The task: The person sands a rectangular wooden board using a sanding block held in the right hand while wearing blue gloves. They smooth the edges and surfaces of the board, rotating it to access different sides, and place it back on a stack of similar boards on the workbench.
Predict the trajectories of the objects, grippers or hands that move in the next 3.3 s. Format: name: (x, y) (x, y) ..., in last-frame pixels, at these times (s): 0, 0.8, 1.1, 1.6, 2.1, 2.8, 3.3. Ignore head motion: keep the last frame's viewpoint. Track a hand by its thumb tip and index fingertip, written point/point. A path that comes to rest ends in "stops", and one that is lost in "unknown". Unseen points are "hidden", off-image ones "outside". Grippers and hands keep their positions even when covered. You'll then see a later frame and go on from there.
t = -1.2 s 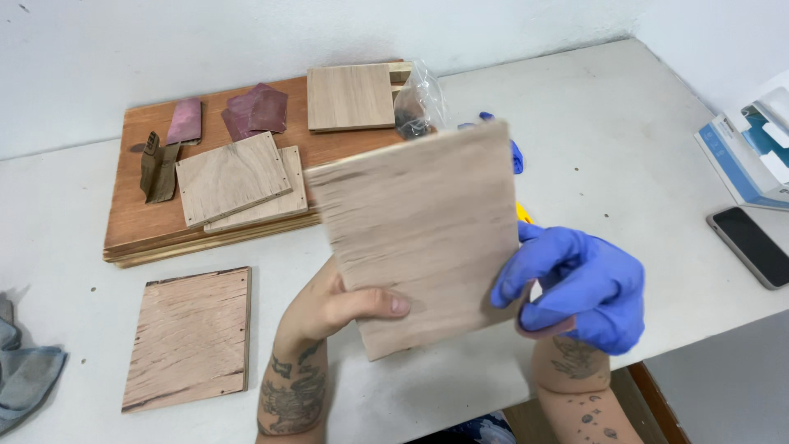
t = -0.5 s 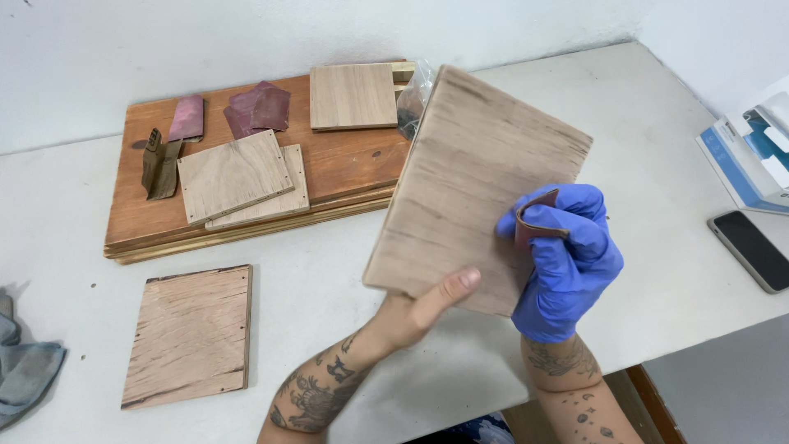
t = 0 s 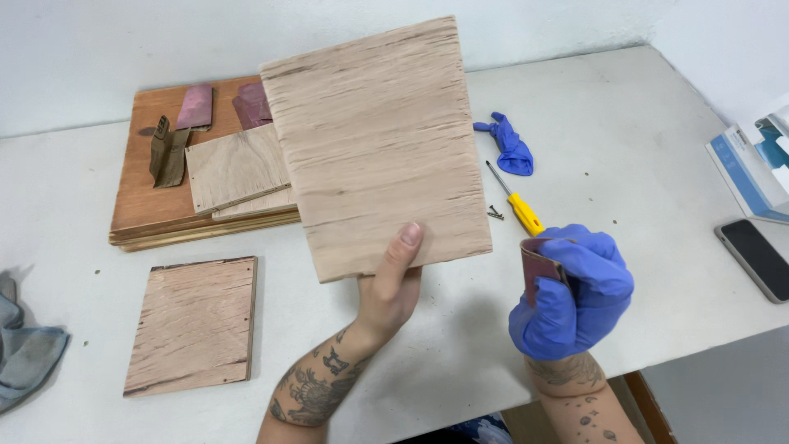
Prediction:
light wooden board: (380, 154) (328, 177) (337, 179) (333, 172) (334, 175) (328, 178) (350, 179)
folded maroon sandpaper: (539, 269) (479, 253) (475, 258) (475, 260) (482, 257) (469, 273) (500, 253)
left hand: (415, 231)/(396, 186) (425, 274)/(410, 241) (434, 277)/(420, 242) (431, 273)/(414, 232) (428, 278)/(405, 239) (435, 287)/(407, 242) (437, 285)/(413, 246)
right hand: (536, 281)/(541, 256) (474, 252)/(493, 239) (468, 255)/(489, 244) (465, 256)/(487, 246) (464, 254)/(486, 244) (460, 262)/(480, 252) (468, 258)/(490, 247)

